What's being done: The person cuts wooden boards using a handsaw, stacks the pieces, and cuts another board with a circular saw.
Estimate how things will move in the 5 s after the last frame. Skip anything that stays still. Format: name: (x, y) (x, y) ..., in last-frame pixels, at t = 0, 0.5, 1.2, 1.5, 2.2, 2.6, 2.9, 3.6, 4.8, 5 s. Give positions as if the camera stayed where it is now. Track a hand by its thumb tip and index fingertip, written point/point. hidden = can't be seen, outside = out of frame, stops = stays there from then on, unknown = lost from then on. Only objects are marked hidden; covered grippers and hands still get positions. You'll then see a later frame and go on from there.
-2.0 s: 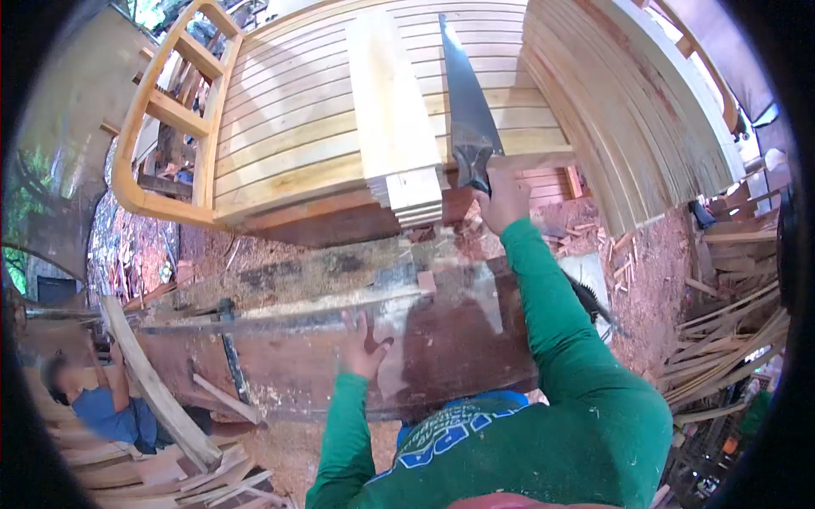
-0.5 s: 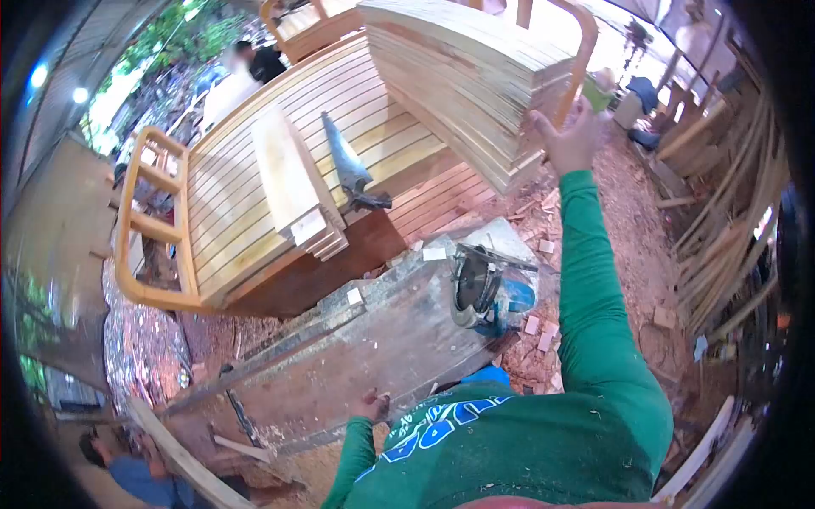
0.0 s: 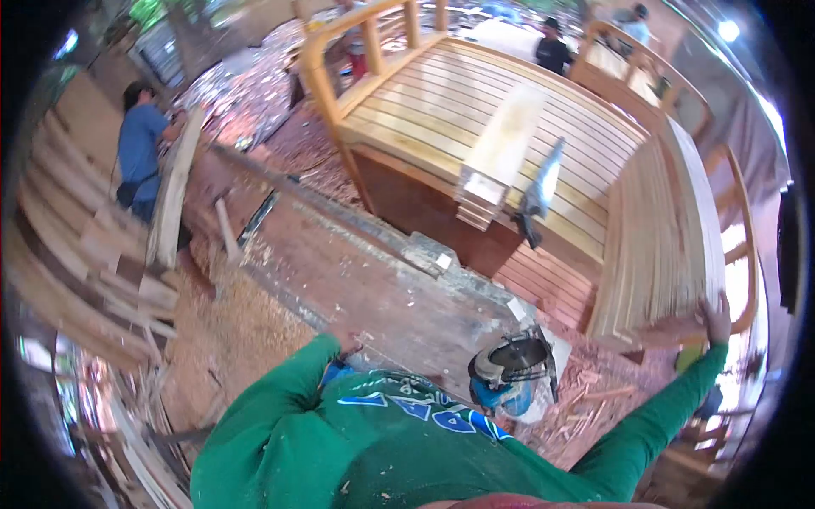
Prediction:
pale wooden board with pencil marks: (698, 210) (698, 210) (693, 216) (694, 236) (692, 270) (684, 369) (666, 445) (526, 443) (340, 320) (342, 314)
left hand: (358, 347)/(355, 333) (359, 347)/(355, 332) (358, 350)/(357, 340) (353, 350)/(351, 344) (364, 353)/(363, 348) (375, 338)/(374, 336) (535, 356)/(538, 350) (502, 408)/(517, 393) (314, 308)/(315, 320) (316, 302)/(318, 316)
right hand: (704, 303)/(712, 291) (708, 276)/(715, 272) (695, 320)/(712, 313) (707, 351)/(700, 362) (684, 355)/(665, 362) (634, 488)/(644, 469) outside outside (419, 373)/(433, 385) (419, 377)/(438, 376)

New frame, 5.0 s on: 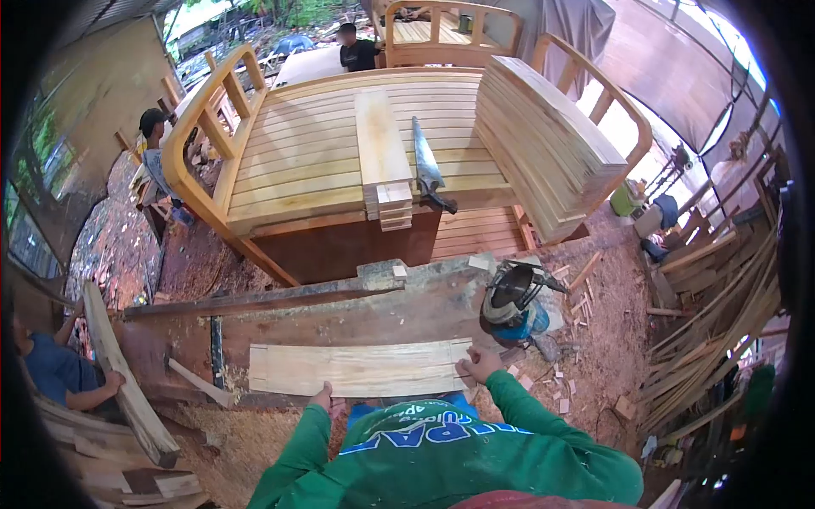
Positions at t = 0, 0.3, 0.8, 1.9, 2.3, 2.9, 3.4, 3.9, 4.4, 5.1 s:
pale wooden board with pencil marks: (360, 370) (362, 370) (359, 368) (371, 359) stops
left hand: (329, 381)/(337, 391) (297, 376)/(298, 381) (271, 375)/(251, 371) (283, 388)/(261, 388) (283, 388)/(260, 387) (286, 389)/(270, 386) (285, 389)/(270, 391) (284, 383)/(267, 389) (282, 380)/(268, 389) (284, 376)/(265, 377)
right hand: (460, 362)/(470, 352) (463, 376)/(475, 381) (465, 375)/(470, 378) (470, 353)/(484, 351) (471, 356)/(486, 349) (469, 354)/(486, 349) (471, 356)/(487, 348) (469, 356)/(485, 348) stops

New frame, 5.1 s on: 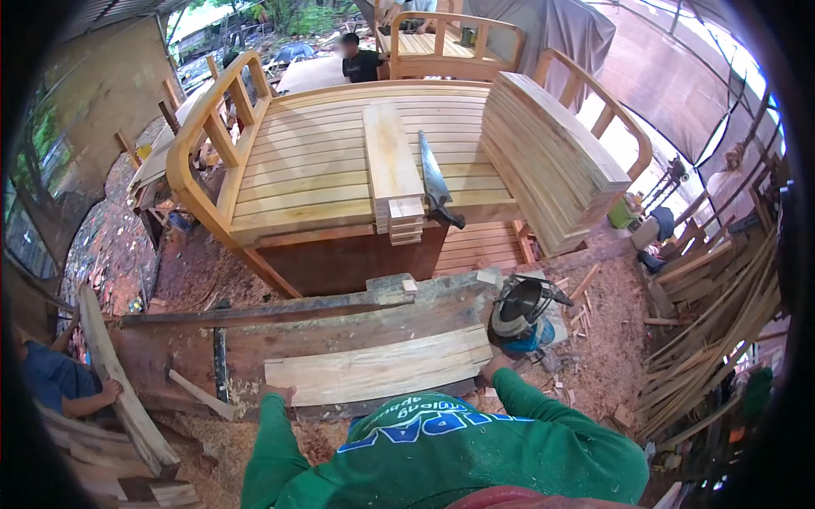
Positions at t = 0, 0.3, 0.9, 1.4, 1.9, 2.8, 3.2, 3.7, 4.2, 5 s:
pale wooden board with pencil marks: (379, 369) (380, 368) (379, 368) (387, 368) (387, 369) (387, 371) (389, 369) (398, 368) (407, 366) (416, 368)
blue circular saw: (525, 316) (525, 316) (525, 315) (523, 313) (521, 314) (517, 318) (551, 317) (543, 458) outside (497, 410)
left hand: (292, 389)/(271, 391) (294, 391)/(269, 389) (332, 386)/(288, 368) (388, 389)/(346, 359) (385, 390)/(350, 361) (386, 389)/(348, 362) (388, 388)/(352, 358) (388, 393)/(372, 341) (375, 401)/(402, 354) (408, 348)/(395, 343)
right hand: (480, 366)/(491, 366) (480, 366)/(493, 366) (488, 363)/(493, 358) (505, 353)/(506, 352) (502, 355)/(502, 356) (504, 354)/(501, 348) (526, 359)/(522, 325) (549, 453)/(553, 452) outside (505, 415)/(508, 412)

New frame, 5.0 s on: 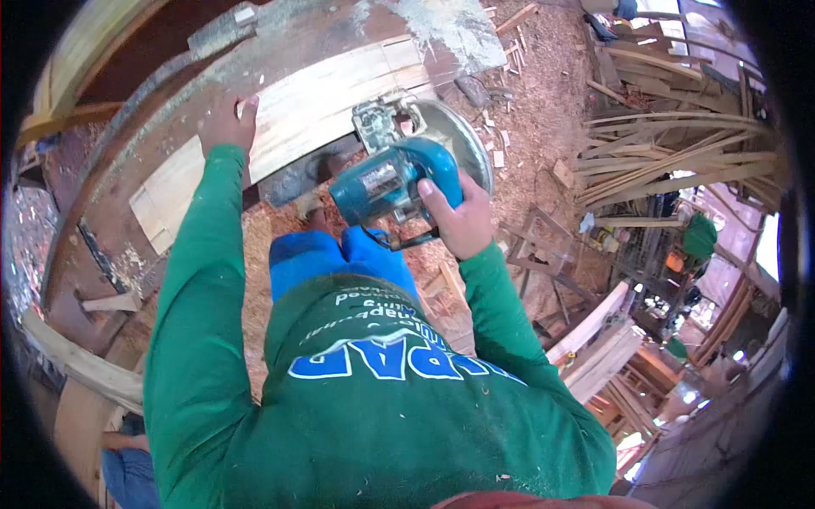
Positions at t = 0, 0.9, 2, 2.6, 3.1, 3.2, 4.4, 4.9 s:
pale wooden board with pencil marks: (278, 125) (268, 126) (254, 133) (252, 139) (279, 112) (290, 115) (269, 117) (271, 115)
blue circular saw: (410, 172) (383, 148) (393, 155) (385, 152) (400, 143) (415, 152) (414, 140) (412, 140)
right hand: (423, 187)/(428, 177) (416, 140)/(416, 164) (416, 145)/(418, 155) (419, 140)/(413, 155) (407, 143)/(409, 150) (409, 144)/(411, 147) (416, 145)/(420, 155) (419, 145)/(422, 158)

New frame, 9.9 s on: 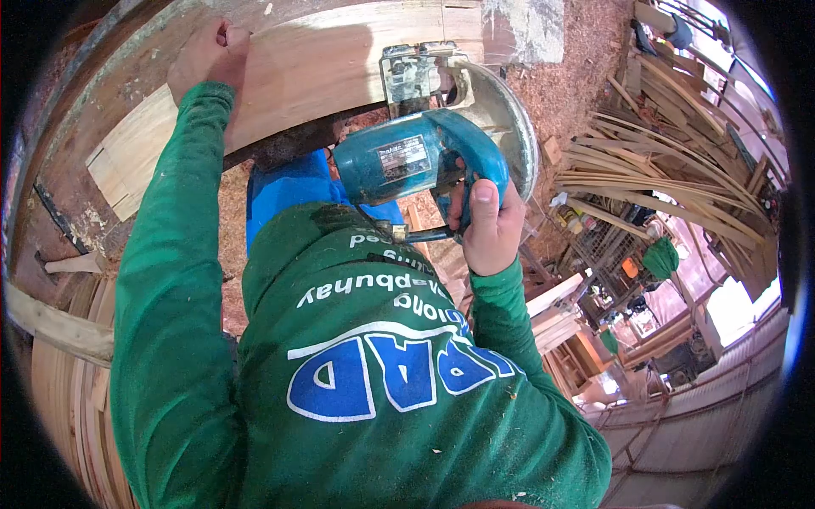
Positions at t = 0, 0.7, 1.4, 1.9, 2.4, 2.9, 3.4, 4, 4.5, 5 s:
pale wooden board with pencil marks: (278, 79) (276, 80) (273, 83) (273, 86) (273, 86) (273, 89) (272, 92) (271, 99) (269, 104) (265, 109)
blue circular saw: (433, 146) (432, 141) (429, 139) (429, 134) (427, 128) (425, 121) (424, 116) (419, 108) (416, 100) (412, 91)
left hand: (238, 28)/(229, 31) (235, 29)/(226, 31) (236, 32)/(226, 33) (232, 35)/(225, 38) (232, 38)/(226, 42) (227, 43)/(222, 44) (227, 47)/(221, 48) (229, 55)/(225, 52) (229, 59)/(224, 54) (229, 62)/(224, 57)
right hand: (478, 177)/(464, 188) (477, 178)/(463, 184) (477, 175)/(464, 181) (448, 182)/(458, 161) (450, 185)/(459, 165) (448, 179)/(457, 158) (450, 172)/(458, 149) (448, 168)/(453, 144) (445, 157)/(448, 124) (440, 151)/(446, 122)

